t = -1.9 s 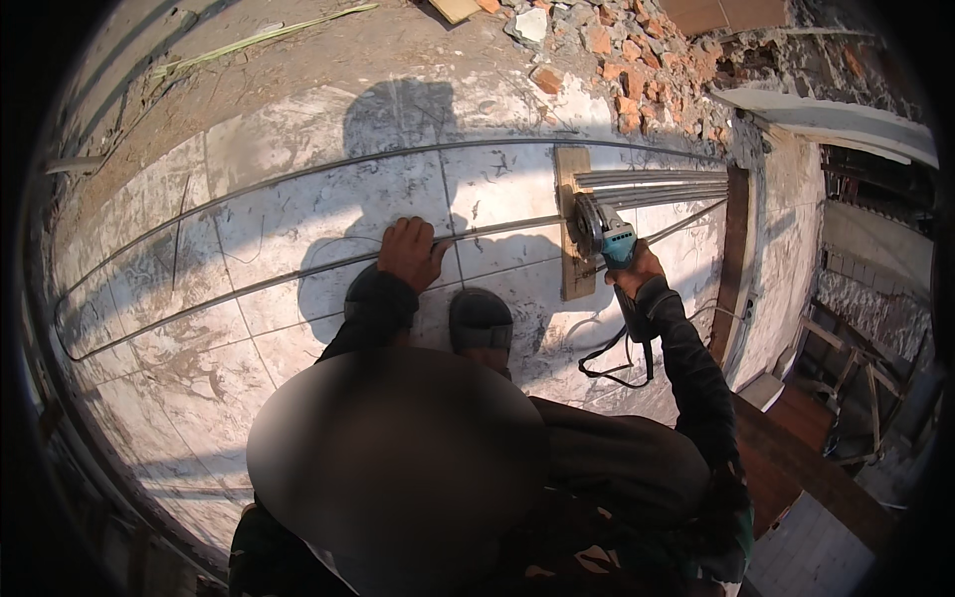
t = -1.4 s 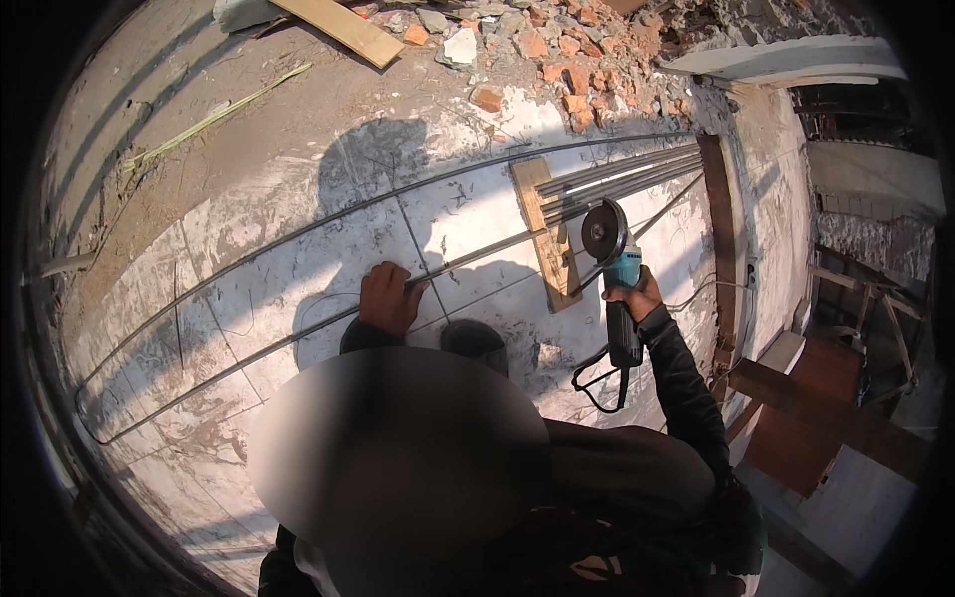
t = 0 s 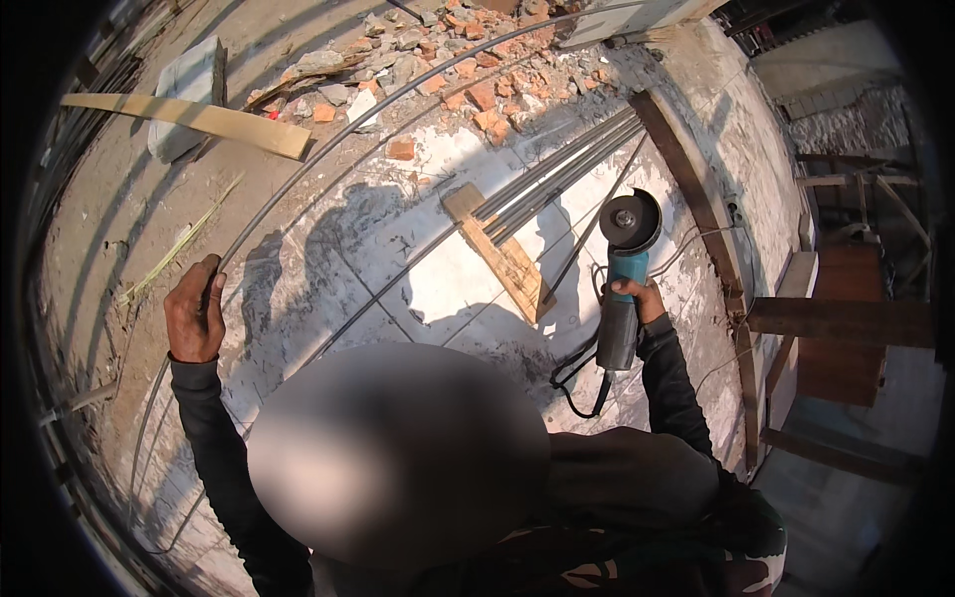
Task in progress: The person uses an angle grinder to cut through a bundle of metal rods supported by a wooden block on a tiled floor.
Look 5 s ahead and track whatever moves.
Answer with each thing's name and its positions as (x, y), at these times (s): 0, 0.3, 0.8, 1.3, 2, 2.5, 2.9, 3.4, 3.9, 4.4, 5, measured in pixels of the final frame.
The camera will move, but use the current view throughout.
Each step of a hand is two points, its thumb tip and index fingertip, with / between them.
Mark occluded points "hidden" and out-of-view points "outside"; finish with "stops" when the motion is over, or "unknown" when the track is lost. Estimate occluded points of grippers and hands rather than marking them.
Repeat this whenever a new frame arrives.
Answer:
teal angle grinder: (625, 275) (628, 274) (632, 282) (620, 274) (621, 285) (616, 290) (612, 285) (578, 287) (496, 283) (527, 297) (549, 291)
long U-bent steel rod: (276, 351) (281, 307) (384, 390) (362, 394) (364, 366) (379, 359) (375, 359) (359, 375) (326, 402) stops
left hand: (216, 274)/(213, 259) (281, 318)/(282, 304) (399, 393)/(396, 380) (352, 410)/(358, 393) (356, 380)/(359, 372) (373, 376)/(380, 363) (386, 360)/(390, 349) (402, 352)/(400, 338) (529, 380)/(495, 333) (543, 404)/(535, 335) (569, 384)/(534, 341)
right hand: (618, 285)/(614, 279) (621, 284)/(614, 280) (625, 293)/(618, 292) (614, 280)/(607, 280) (616, 288)/(608, 288) (610, 298)/(603, 295) (605, 293)/(599, 290) (570, 304)/(568, 293) (483, 302)/(497, 274) (572, 278)/(511, 291) (560, 269)/(546, 282)

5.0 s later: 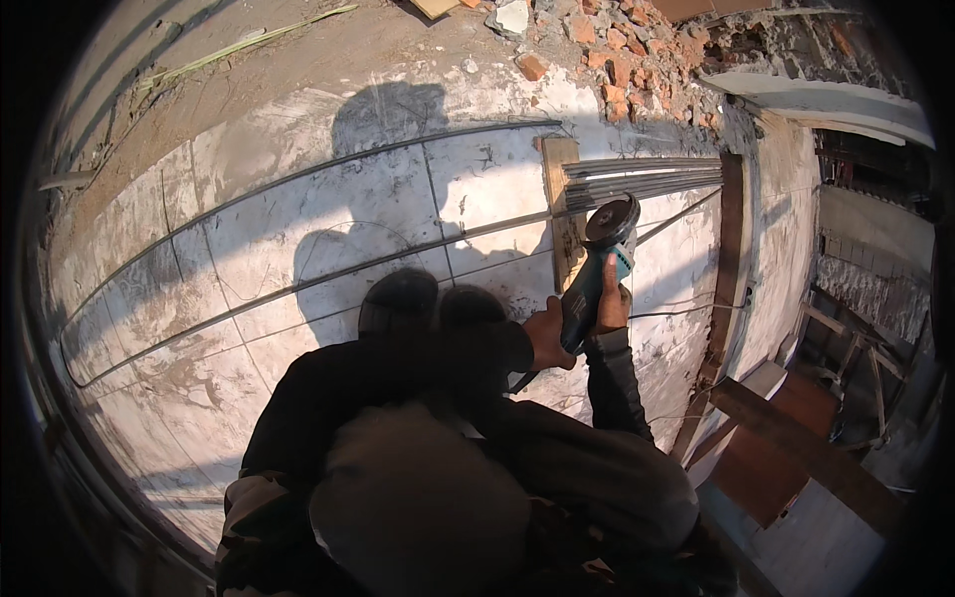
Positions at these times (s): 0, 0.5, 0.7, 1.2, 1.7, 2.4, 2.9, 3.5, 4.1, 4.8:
teal angle grinder: (594, 272) (616, 250) (614, 249) (610, 248) (610, 241) (606, 242) (601, 239) (609, 247) (609, 237) (607, 234)
left hand: (571, 365)/(553, 309) (489, 269)/(486, 252) (451, 251)/(448, 239) (445, 247)/(445, 245) (448, 245)/(445, 242) (445, 246)/(436, 244) stops
right hand: (618, 258)/(592, 262) (599, 269)/(619, 230) (597, 269)/(618, 229) (597, 274)/(619, 232) (597, 264)/(620, 221) (595, 267)/(617, 226) (589, 264)/(615, 228) (594, 270)/(619, 229) (594, 263)/(617, 226) (595, 255)/(615, 218)

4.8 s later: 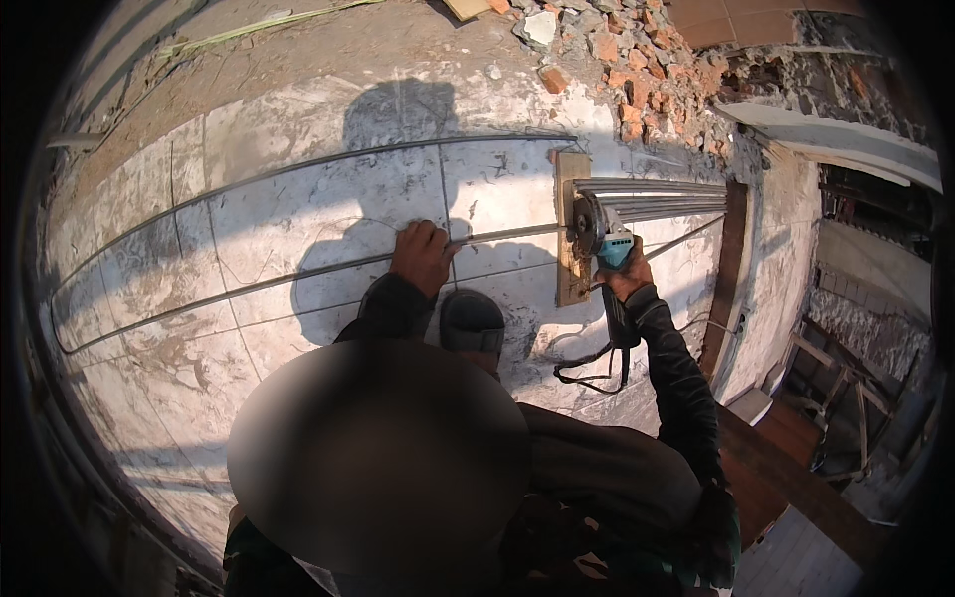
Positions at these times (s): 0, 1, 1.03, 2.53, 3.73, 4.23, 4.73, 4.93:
right hand: (597, 272)/(621, 238) (600, 285)/(628, 250) (600, 286)/(628, 249) (602, 275)/(627, 238) (603, 276)/(628, 239) (603, 272)/(626, 253) (605, 282)/(629, 260) (606, 288)/(629, 266)

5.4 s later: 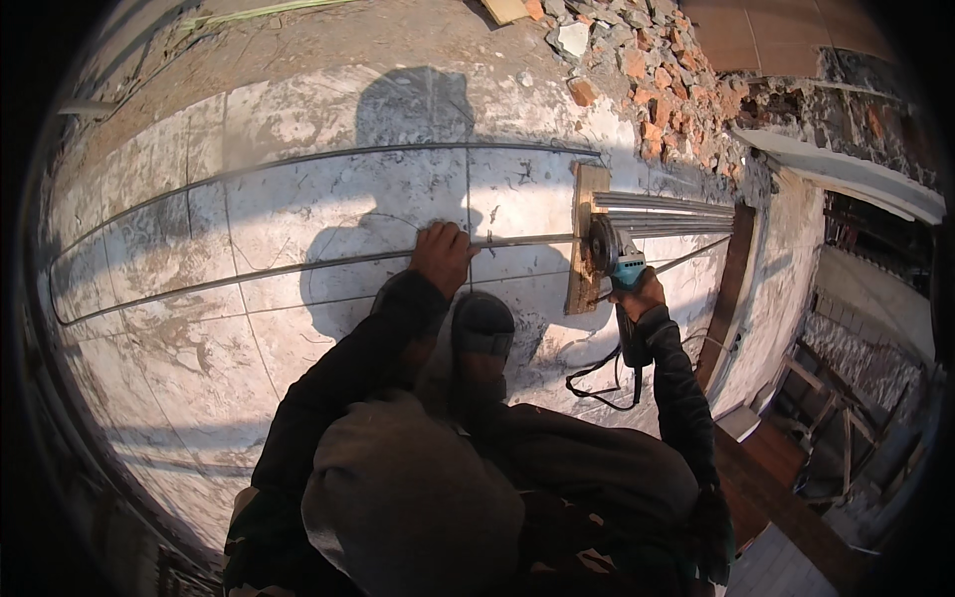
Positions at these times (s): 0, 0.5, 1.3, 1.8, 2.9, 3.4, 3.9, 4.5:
teal angle grinder: (627, 272) (626, 262) (626, 275) (628, 275) (643, 322) (642, 327) (636, 322) (635, 324)
long U-bent steel rod: (348, 260) (347, 260) (345, 260) (345, 260) (376, 248) (327, 249) (292, 265) (250, 164)
left hand: (473, 252)/(465, 246) (473, 252)/(464, 246) (472, 252)/(463, 245) (471, 252)/(464, 244) (451, 251)/(449, 241) (342, 266)/(333, 256) (290, 276)/(296, 270) (351, 116)/(358, 93)
right hand: (611, 296)/(635, 277) (611, 284)/(634, 266) (611, 299)/(632, 278) (611, 297)/(638, 277) (649, 313)/(637, 309) (651, 316)/(634, 312) (641, 310)/(629, 309) (649, 311)/(635, 306)

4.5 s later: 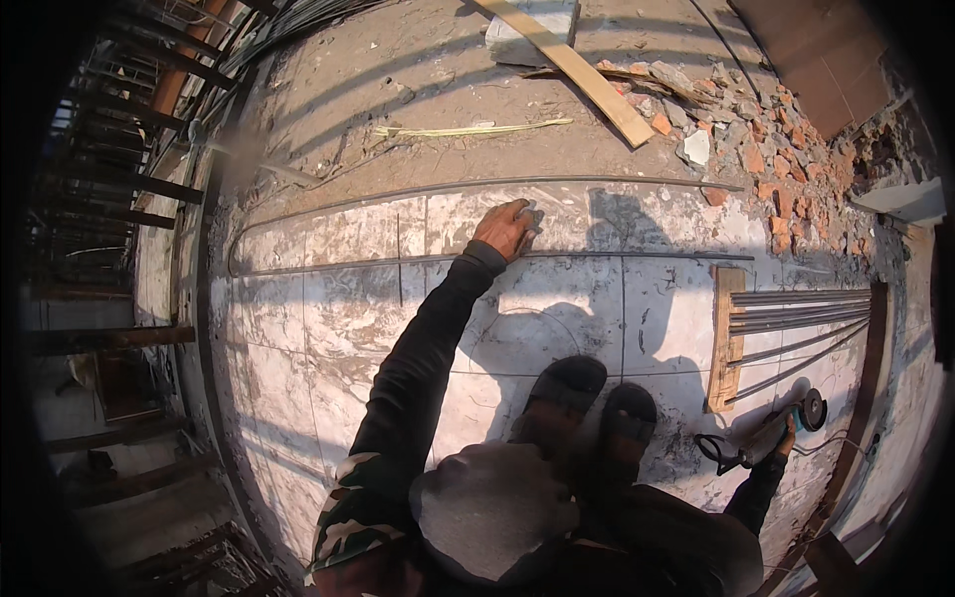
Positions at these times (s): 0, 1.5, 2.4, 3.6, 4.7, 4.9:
long U-bent steel rod: (448, 258) (619, 279) (599, 317) (616, 323) stops
left hand: (528, 231)/(532, 213) (633, 284)/(628, 280) (491, 307)/(481, 297) (588, 328)/(580, 328) (590, 327)/(587, 318) (591, 326)/(588, 316)

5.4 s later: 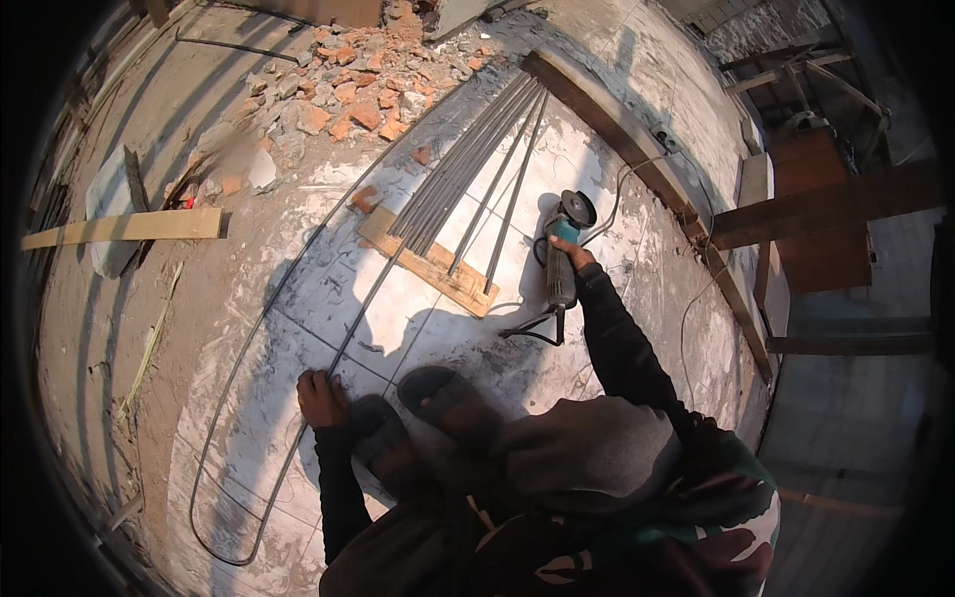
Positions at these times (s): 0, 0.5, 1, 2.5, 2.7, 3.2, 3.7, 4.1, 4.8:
long U-bent steel rod: (352, 328) (345, 343) stops
bundle of short steel rods: (464, 161) (464, 161) (464, 161) (466, 169) (466, 168) (471, 164) (469, 167) (474, 162) (424, 138)
left hand: (335, 380)/(322, 373) (336, 381)/(323, 372) (357, 404)/(337, 391) (399, 414)/(381, 397) stops
right hand: (554, 239)/(553, 251) (553, 259)/(576, 267) (565, 259)/(591, 267) (449, 194)/(451, 198) (443, 199)/(451, 203) (448, 189)/(449, 195) (469, 184)/(463, 187) (485, 170)/(481, 178) (423, 125)/(424, 139)

